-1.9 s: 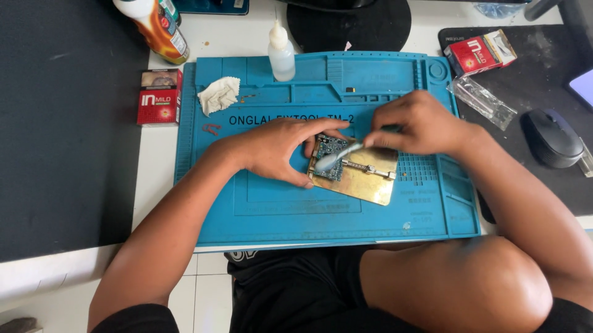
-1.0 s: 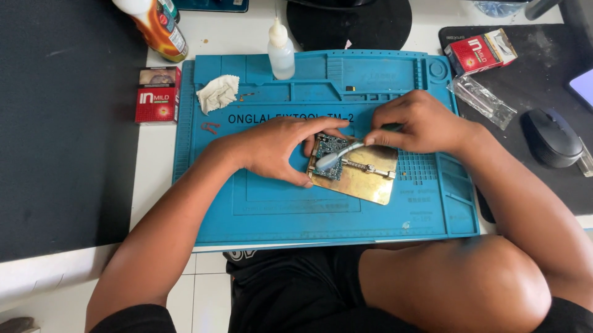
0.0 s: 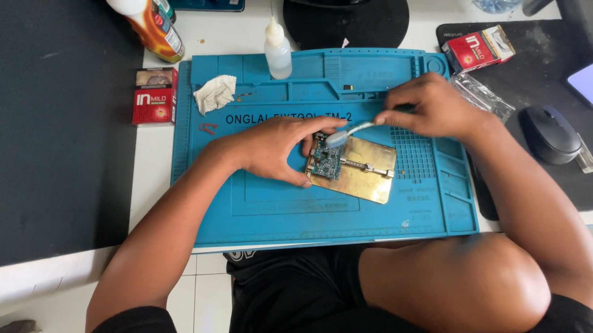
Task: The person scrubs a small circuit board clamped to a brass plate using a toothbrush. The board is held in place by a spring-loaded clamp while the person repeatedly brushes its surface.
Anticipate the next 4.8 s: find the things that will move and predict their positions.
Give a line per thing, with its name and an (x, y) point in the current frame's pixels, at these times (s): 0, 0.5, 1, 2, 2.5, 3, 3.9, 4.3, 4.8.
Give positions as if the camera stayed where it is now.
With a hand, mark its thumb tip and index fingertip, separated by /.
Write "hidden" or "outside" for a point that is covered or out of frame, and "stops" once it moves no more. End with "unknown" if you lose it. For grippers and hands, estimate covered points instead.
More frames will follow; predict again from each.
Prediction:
green and white toothbrush: (367, 125) (361, 135) (355, 145) (357, 144) (364, 129) (356, 132) (348, 152) (351, 149) (360, 119)
right hand: (374, 122)/(390, 121) (366, 132)/(380, 130) (360, 141)/(374, 142) (360, 141)/(374, 139) (371, 127)/(385, 125) (364, 131)/(378, 128) (349, 146)/(363, 147) (349, 145)/(365, 145) (367, 116)/(382, 117)

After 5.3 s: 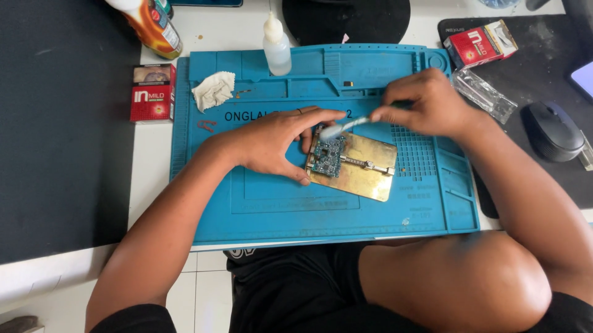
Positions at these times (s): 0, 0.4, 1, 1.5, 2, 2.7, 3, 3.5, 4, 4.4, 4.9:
green and white toothbrush: (362, 120) (358, 123) (346, 147) (344, 144) (350, 137) (347, 143) (362, 117) (359, 122) (351, 149) (348, 148) (356, 135)
right hand: (369, 118)/(384, 117) (366, 122)/(380, 121) (348, 144)/(363, 143) (351, 141)/(364, 141) (355, 135)/(369, 133) (352, 137)/(365, 137) (370, 115)/(382, 115) (366, 119)/(379, 118) (351, 147)/(365, 145) (351, 146)/(364, 143) (362, 129)/(373, 131)

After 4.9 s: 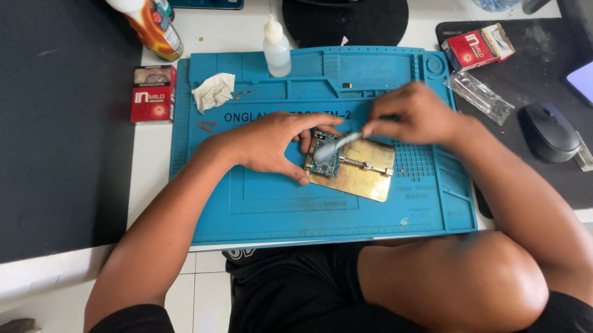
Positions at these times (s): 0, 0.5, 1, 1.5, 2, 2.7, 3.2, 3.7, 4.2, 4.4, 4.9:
green and white toothbrush: (355, 136) (368, 118) (357, 134) (348, 149) (347, 147) (350, 142) (349, 148) (368, 119) (350, 149) (367, 122) (360, 130)
right hand: (361, 129)/(372, 131) (375, 113)/(388, 113) (363, 129)/(377, 130) (350, 148)/(365, 144) (349, 143)/(364, 144) (355, 138)/(370, 137) (351, 144)/(365, 144) (374, 117)/(388, 116) (353, 144)/(367, 144) (375, 120)/(391, 121) (369, 128)/(381, 127)

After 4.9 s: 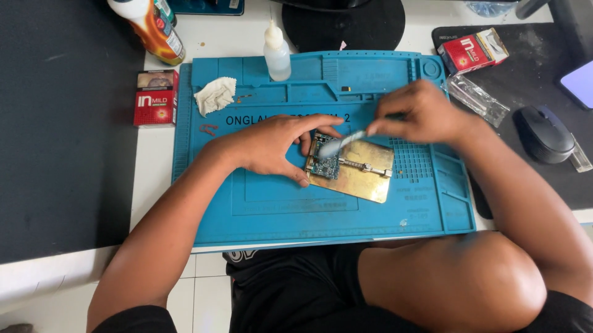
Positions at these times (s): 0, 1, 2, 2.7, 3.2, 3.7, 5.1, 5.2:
green and white toothbrush: (359, 134) (358, 122) (348, 147) (345, 145) (355, 124) (344, 157) (346, 158) (352, 135)
right hand: (368, 133)/(380, 131) (366, 120)/(378, 118) (351, 143)/(364, 143) (351, 140)/(365, 143) (361, 122)/(377, 119) (346, 156)/(360, 153) (349, 156)/(364, 153) (360, 132)/(374, 130)

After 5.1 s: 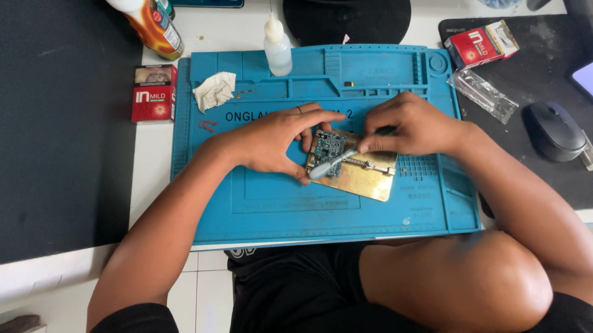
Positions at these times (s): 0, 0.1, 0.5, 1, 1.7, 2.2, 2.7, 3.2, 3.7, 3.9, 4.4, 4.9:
green and white toothbrush: (349, 153) (356, 129) (361, 116) (349, 147) (351, 150) (361, 120) (351, 151) (364, 117) (357, 138) (363, 125) (361, 127) (352, 145)
left hand: (306, 187)/(339, 120) (304, 187)/(339, 121) (304, 186)/(337, 119) (308, 186)/(340, 116) (307, 188)/(338, 118) (309, 186)/(337, 120) (310, 184)/(330, 133) stops
right hand: (353, 151)/(368, 147) (364, 125)/(379, 123) (369, 114)/(384, 112) (352, 144)/(368, 144) (354, 148)/(370, 145) (367, 116)/(383, 116) (355, 148)/(368, 146) (374, 114)/(388, 113) (363, 133)/(378, 133) (372, 123)/(385, 123) (370, 125)/(384, 124) (355, 142)/(368, 143)

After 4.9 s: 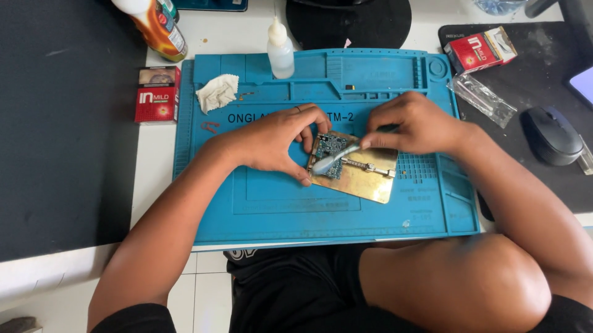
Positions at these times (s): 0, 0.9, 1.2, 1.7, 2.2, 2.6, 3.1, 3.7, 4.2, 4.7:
green and white toothbrush: (353, 147) (367, 124) (356, 139) (365, 126) (364, 125) (363, 127) (359, 133) (368, 124) (365, 124) (353, 144)
right hand: (355, 143)/(369, 145) (374, 123)/(389, 121) (363, 133)/(376, 136) (373, 123)/(386, 123) (370, 123)/(384, 122) (372, 125)/(385, 123) (368, 128)/(382, 129) (375, 123)/(388, 122) (374, 123)/(387, 122) (357, 140)/(371, 139)

